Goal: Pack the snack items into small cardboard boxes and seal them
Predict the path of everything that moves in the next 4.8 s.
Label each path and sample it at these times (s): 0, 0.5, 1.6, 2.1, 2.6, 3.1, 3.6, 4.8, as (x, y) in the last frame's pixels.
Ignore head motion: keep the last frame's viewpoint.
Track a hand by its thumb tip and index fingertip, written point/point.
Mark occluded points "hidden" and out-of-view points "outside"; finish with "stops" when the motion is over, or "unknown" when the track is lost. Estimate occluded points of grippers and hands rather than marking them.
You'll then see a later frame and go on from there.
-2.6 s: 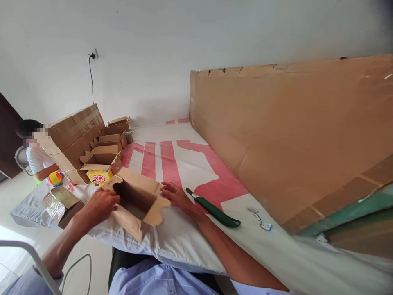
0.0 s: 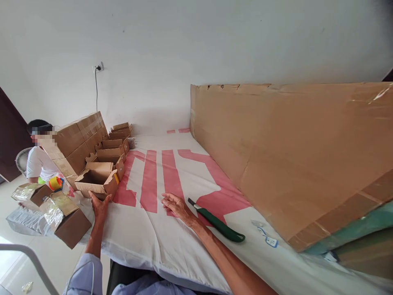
small taped cardboard box: (66, 220) (66, 220) (74, 225) (119, 224) (117, 223) (120, 223) (110, 232) (105, 235)
green utility knife: (218, 222) (218, 222) (218, 222) (218, 222) (218, 222) (208, 215) (148, 218) (129, 214)
left hand: (110, 194)/(89, 190) (112, 191)/(92, 188) (61, 211)/(54, 210) (104, 222)/(108, 220) (110, 216)/(111, 218) (108, 210)/(115, 208) (113, 221)/(119, 218) (111, 226)/(121, 219)
right hand: (161, 201)/(161, 197) (161, 202)/(161, 198) (143, 219)/(142, 211) (159, 209)/(151, 205) (174, 210)/(172, 206) (210, 216)/(207, 214) (154, 216)/(154, 218) (134, 211)/(136, 214)

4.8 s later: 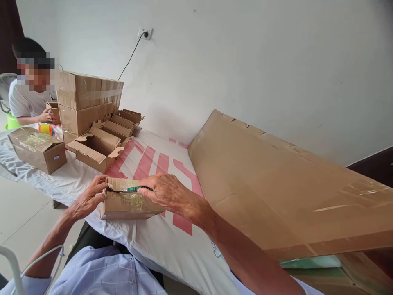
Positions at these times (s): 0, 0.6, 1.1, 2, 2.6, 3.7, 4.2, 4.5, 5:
small taped cardboard box: (130, 200) (129, 197) (130, 198) (135, 196) stops
green utility knife: (142, 189) (149, 185) (187, 203) (203, 218) stops
left hand: (108, 192)/(117, 190) (109, 190)/(112, 188) (107, 185)/(113, 181) (111, 207)/(116, 167) (107, 201)/(117, 166) (107, 181)/(109, 172) (104, 188)/(110, 170) stops
right hand: (140, 188)/(136, 192) (151, 184)/(157, 191) (186, 202)/(184, 202) (150, 217)/(153, 190) (144, 209)/(151, 190) (162, 196)/(157, 191) (142, 190)/(142, 194) (142, 189)/(140, 196) (144, 176)/(143, 183)

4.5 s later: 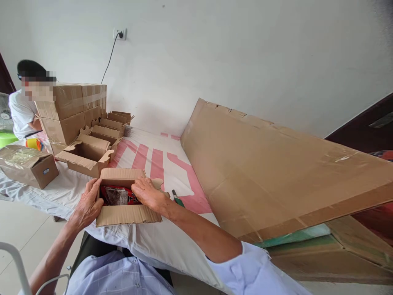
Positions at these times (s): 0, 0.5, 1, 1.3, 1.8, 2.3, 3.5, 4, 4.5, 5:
red snack packet: (122, 195) (125, 193) (133, 178) (126, 160) (128, 159) (126, 161) (128, 156) stops
left hand: (98, 198)/(102, 179) (99, 199)/(103, 179) (115, 183)/(117, 171) (121, 169)/(119, 171) (120, 174)/(122, 169) (118, 174)/(120, 170) (115, 164)/(117, 166) stops
right hand: (137, 191)/(136, 198) (136, 178)/(135, 185) (134, 155)/(132, 163) (143, 144)/(148, 132) (134, 168)/(130, 172) (133, 168)/(130, 174) unknown

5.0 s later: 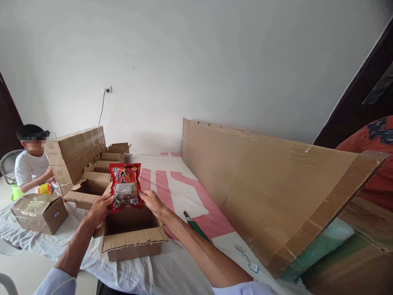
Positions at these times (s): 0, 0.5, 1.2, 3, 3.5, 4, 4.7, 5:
open small cardboard box: (89, 190) (89, 190) (89, 190) (106, 176) (108, 172) stops
red snack packet: (125, 186) (126, 186) (121, 193) hidden hidden (172, 177) (107, 186) (105, 186)
left hand: (117, 196)/(120, 197) (117, 196)/(122, 195) (118, 209)/(121, 201) (111, 190)/(104, 190) (112, 185)/(105, 183) unknown
right hand: (135, 192)/(137, 199) (135, 192)/(136, 198) (134, 199)/(127, 198) unknown

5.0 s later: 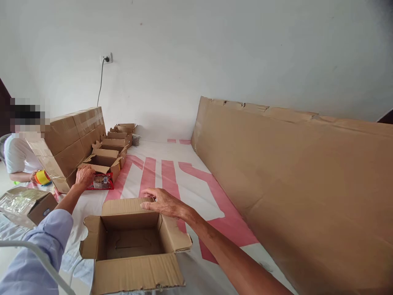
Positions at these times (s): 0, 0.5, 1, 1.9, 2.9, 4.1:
small taped cardboard box: (135, 242) (133, 233) (102, 200) (91, 181) (78, 199) (78, 199)
small taped cardboard box: (27, 207) (27, 207) (27, 207) (27, 207) (27, 207) (58, 225)
green utility knife: (207, 234) (207, 234) (207, 234) (216, 239) (199, 241) (201, 238)
left hand: (94, 175)/(95, 179) (105, 181)/(106, 182) (95, 215)/(98, 215) (88, 192)/(92, 179) (64, 217)/(65, 200) (43, 222)/(30, 209)
right hand: (142, 206)/(140, 197) (143, 200)/(146, 198) (144, 190)/(146, 189) (196, 223)/(194, 219) (194, 236)/(193, 235) (197, 235)/(197, 230)

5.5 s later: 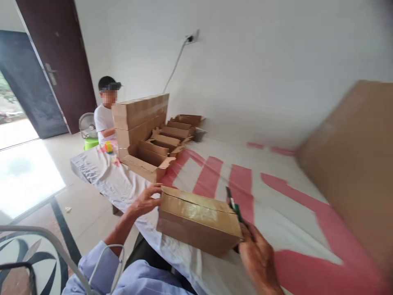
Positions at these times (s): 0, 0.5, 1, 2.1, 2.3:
small taped cardboard box: (198, 220) (196, 215) stops
green utility knife: (238, 215) (229, 198) (218, 201) (234, 197) (244, 201)
left hand: (168, 203)/(171, 196) (171, 205)/(175, 195) stops
right hand: (237, 223)/(228, 222) (236, 200)/(227, 199) (214, 201)/(205, 202) (234, 196)/(235, 208) (247, 201)/(244, 211)

